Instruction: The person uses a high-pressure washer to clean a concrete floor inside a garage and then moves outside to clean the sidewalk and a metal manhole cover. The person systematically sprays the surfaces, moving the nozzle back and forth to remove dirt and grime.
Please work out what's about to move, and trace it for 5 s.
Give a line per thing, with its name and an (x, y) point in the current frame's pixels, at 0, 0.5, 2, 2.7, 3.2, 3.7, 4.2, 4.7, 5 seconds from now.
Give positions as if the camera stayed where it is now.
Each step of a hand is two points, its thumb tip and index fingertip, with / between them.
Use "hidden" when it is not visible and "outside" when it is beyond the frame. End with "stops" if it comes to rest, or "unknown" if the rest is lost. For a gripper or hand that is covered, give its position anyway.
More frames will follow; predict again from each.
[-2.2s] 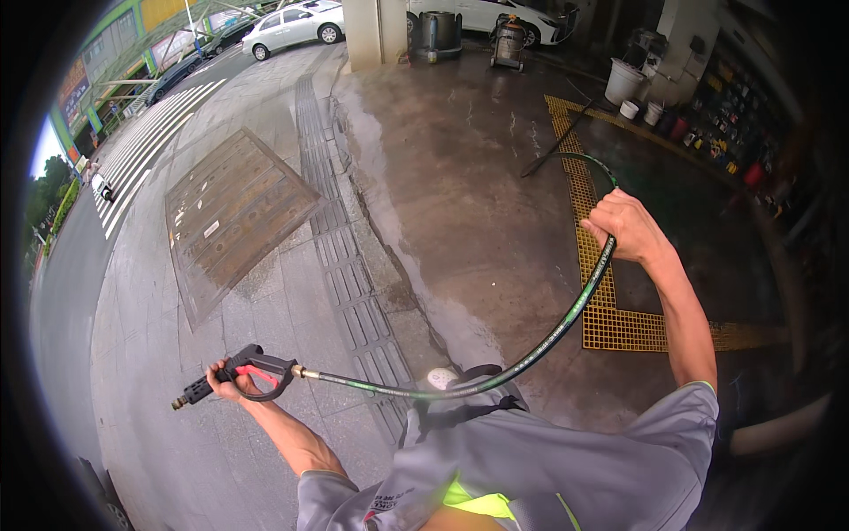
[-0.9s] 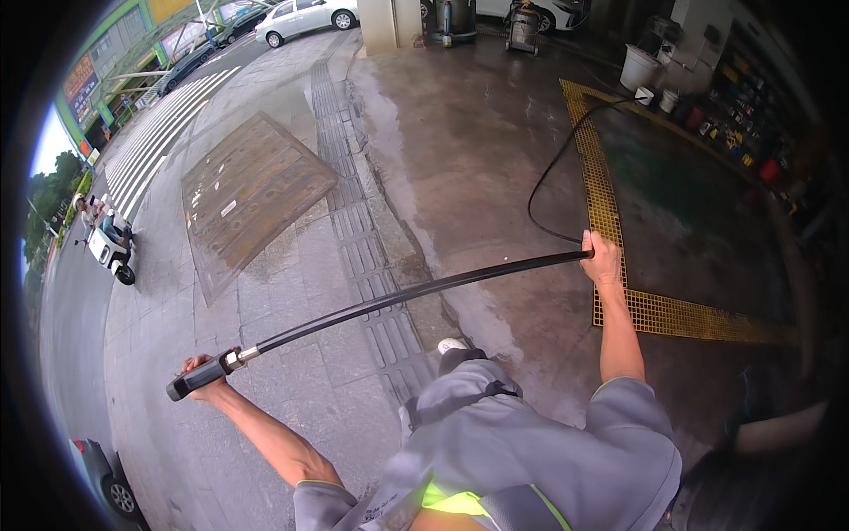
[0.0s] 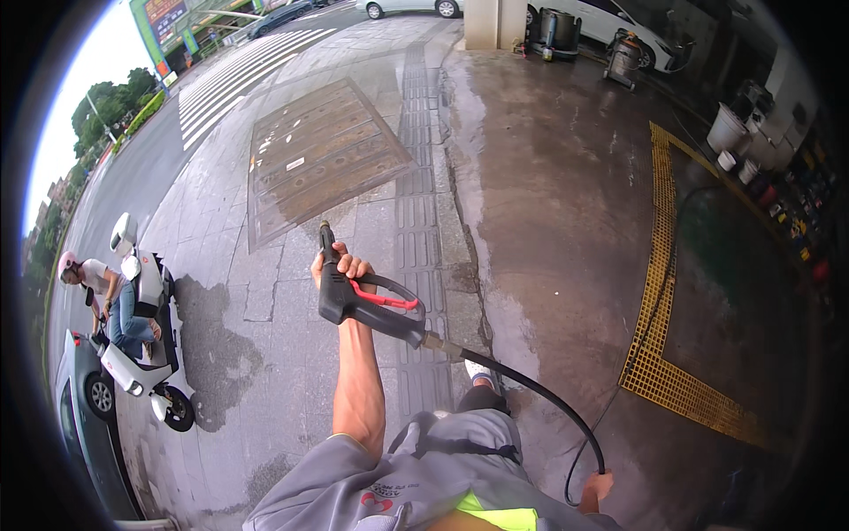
black pressure washer spray gun: (352, 297) (335, 347) (352, 350) (281, 454) (226, 473) (201, 500) outside outside outside
black pressure washer hose: (557, 401) (503, 265) (433, 335) (373, 451) (274, 461) (207, 456) hidden hidden hidden
left hand: (318, 254)/(335, 246) (282, 347)/(294, 340) (332, 349)/(345, 347) outside outside outside outside outside outside
right hand: (602, 466)/(600, 470) (560, 258)/(564, 255) (372, 353)/(375, 347) (301, 456)/(304, 450) (241, 471)/(238, 464) (206, 491)/(205, 488) (201, 526)/(199, 522) outside outside

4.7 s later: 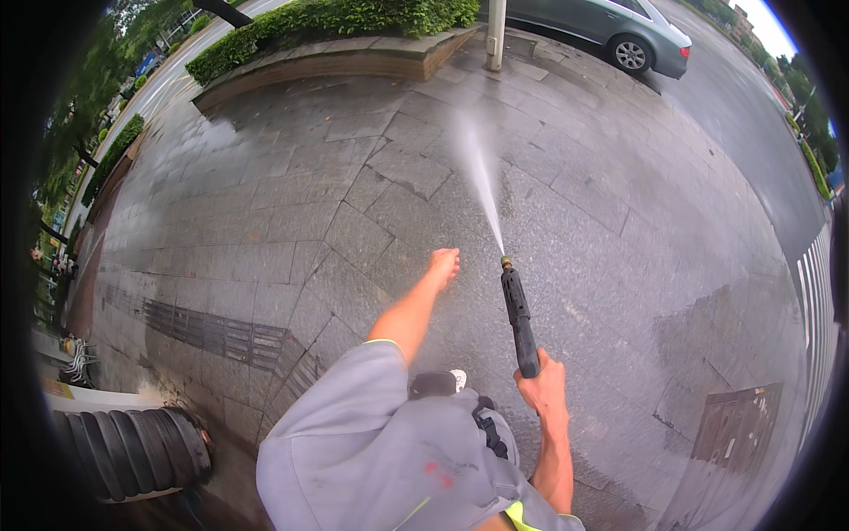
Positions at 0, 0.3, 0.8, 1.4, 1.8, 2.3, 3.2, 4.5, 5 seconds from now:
black pressure washer spray gun: (520, 323) (524, 338) (552, 341) (571, 315) (566, 293) (573, 287) (605, 288) (672, 315) (690, 319)
left hand: (457, 249)/(456, 253) (479, 195)/(477, 201) (525, 247)/(521, 247) (386, 384)/(383, 388) (417, 350)/(417, 353) (398, 368)/(396, 374) (411, 355)/(408, 357) (417, 353)/(415, 355) (406, 359)/(406, 364)
right hand: (521, 372)/(531, 363) (524, 394)/(535, 386) (544, 392)/(555, 385) (563, 357)/(570, 354) (561, 338)/(567, 332) (565, 332)/(572, 326) (596, 329)/(598, 326) (659, 344)/(662, 340) (676, 344)/(679, 342)

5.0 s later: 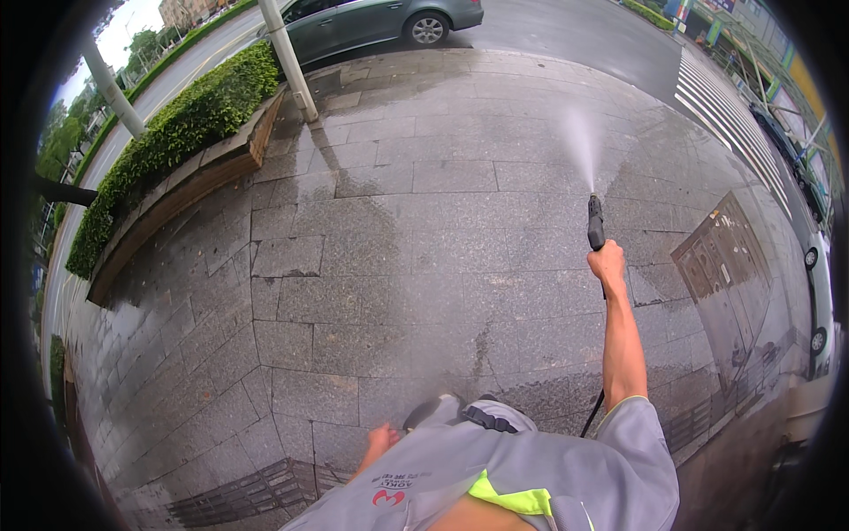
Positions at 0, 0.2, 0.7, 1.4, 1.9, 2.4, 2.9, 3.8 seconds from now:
black pressure washer spray gun: (596, 224) (578, 226) (560, 221) (559, 226) (541, 228) (525, 229) (499, 236) (478, 237)
black pressure washer hose: (593, 414) (590, 416) (581, 414) (583, 422) (575, 427) (570, 426) (566, 426) (562, 425)
left hand: (387, 422)/(391, 426) (390, 419)/(393, 422) (389, 418)/(391, 421) (394, 405)/(397, 408) stops
right hand: (597, 254)/(600, 250) (582, 256)/(585, 251) (567, 255)/(568, 248) (569, 259)/(568, 254) (554, 264)/(552, 257) (540, 265)/(538, 258) (519, 270)/(518, 262) (500, 270)/(498, 263)

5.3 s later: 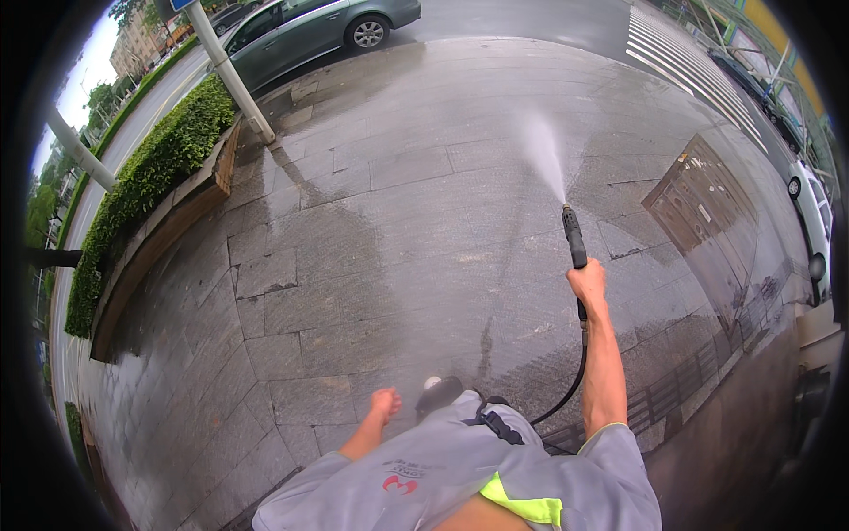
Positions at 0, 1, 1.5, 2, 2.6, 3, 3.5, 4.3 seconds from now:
black pressure washer spray gun: (574, 242) (801, 217) (701, 247) (693, 278) (700, 287) (754, 295) (771, 328) (776, 344)
black pressure washer hose: (573, 389) (730, 419) (676, 398) (660, 388) (669, 387) (706, 372) (735, 390) (758, 371)
left hand: (394, 388)/(396, 391) (630, 439)/(625, 436) (605, 365)/(591, 372) (605, 366)/(588, 369) (617, 350)/(601, 351) (658, 333)/(646, 337) (703, 338)/(693, 338) (738, 321)/(733, 322)
right hand: (577, 271)/(576, 268) (797, 252)/(799, 242) (722, 285)/(718, 278) (704, 306)/(705, 300) (711, 313)/(710, 307) (753, 315)/(751, 314) (770, 346)/(768, 345) (774, 354)/(773, 356)

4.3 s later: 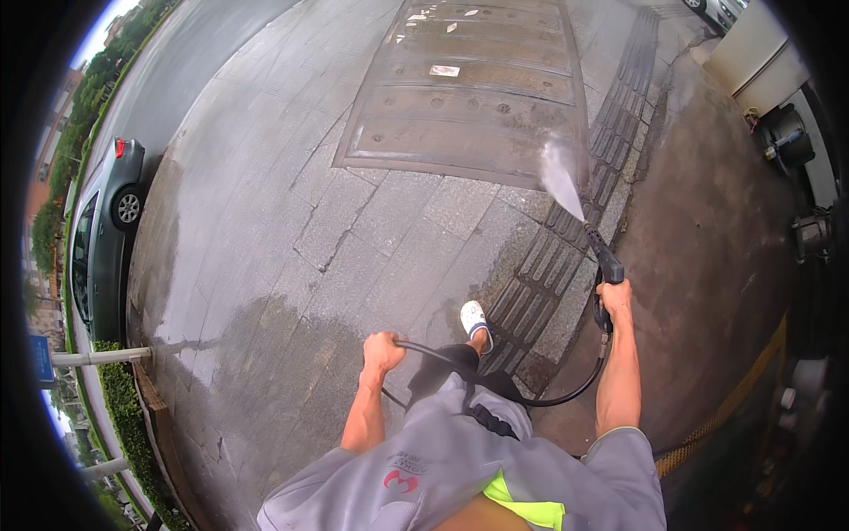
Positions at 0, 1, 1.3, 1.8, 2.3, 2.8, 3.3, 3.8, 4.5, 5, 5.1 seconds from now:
black pressure washer spray gun: (606, 260) (644, 96) (628, 73) (640, 40) (598, 41) (533, 113) (547, 155) (490, 170) (515, 50) (545, 49) (545, 37)
black pressure washer hose: (511, 396) (607, 226) (625, 200) (641, 159) (621, 166) (619, 214) (610, 266) (587, 260) (582, 179) (632, 128) (627, 118)
left hand: (405, 339)/(395, 345) (494, 210)/(482, 223) (525, 197)/(515, 210) (551, 179)/(545, 181) (534, 176)/(525, 189) (529, 218)/(516, 226) (517, 261)/(511, 258) (495, 261)/(484, 263) (502, 198)/(496, 200) (565, 129)/(556, 135) (567, 117)/(555, 125)
right hand: (605, 289)/(605, 291) (645, 115)/(646, 116) (635, 91)/(636, 93) (644, 54)/(643, 58) (604, 58)/(606, 61) (569, 129)/(563, 120) (574, 171)/(569, 159) (531, 177)/(522, 164) (535, 65)/(533, 61) (569, 57)/(564, 54) (569, 47)/(564, 45)

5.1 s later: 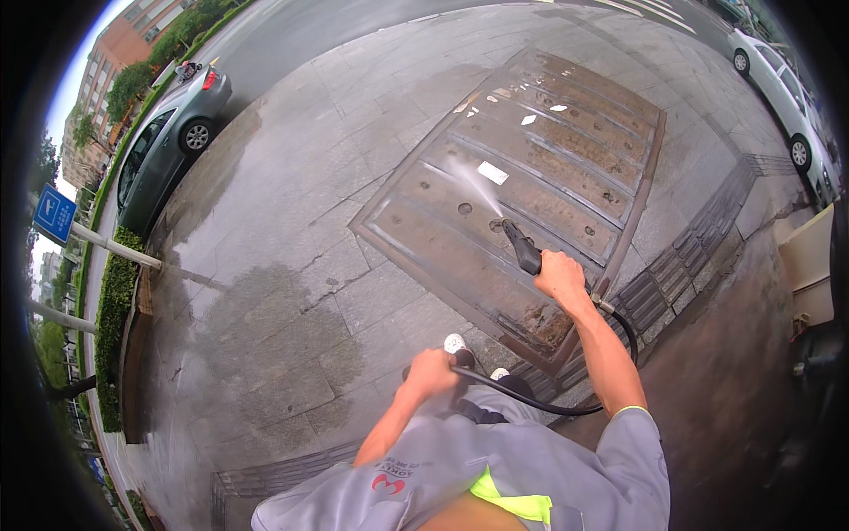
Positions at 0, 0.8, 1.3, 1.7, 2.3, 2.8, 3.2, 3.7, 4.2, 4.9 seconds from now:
black pressure washer spray gun: (524, 248) (523, 97) (441, 87) (433, 129) (471, 98) (513, 64) (527, 37) (496, 46) (468, 45) (387, 82)
black pressure washer hose: (537, 404) (539, 215) (507, 176) (492, 200) (496, 185) (529, 136) (544, 105) (536, 103) (509, 106) (450, 128)
left hand: (466, 371)/(452, 370) (471, 215)/(469, 217) (451, 193)/(442, 201) (430, 207)/(420, 216) (431, 189)/(427, 194) (475, 136)/(469, 144) (498, 107)/(492, 115) (484, 106)/(478, 113) (462, 116)/(455, 124) (405, 150)/(401, 159)
right hand: (545, 275)/(546, 266) (542, 111)/(543, 105) (466, 98)/(461, 89) (451, 137)/(450, 133) (484, 109)/(486, 106) (523, 73)/(524, 73) (535, 46)/(538, 46) (510, 54)/(510, 53) (482, 51)/(482, 51) (402, 84)/(404, 84)

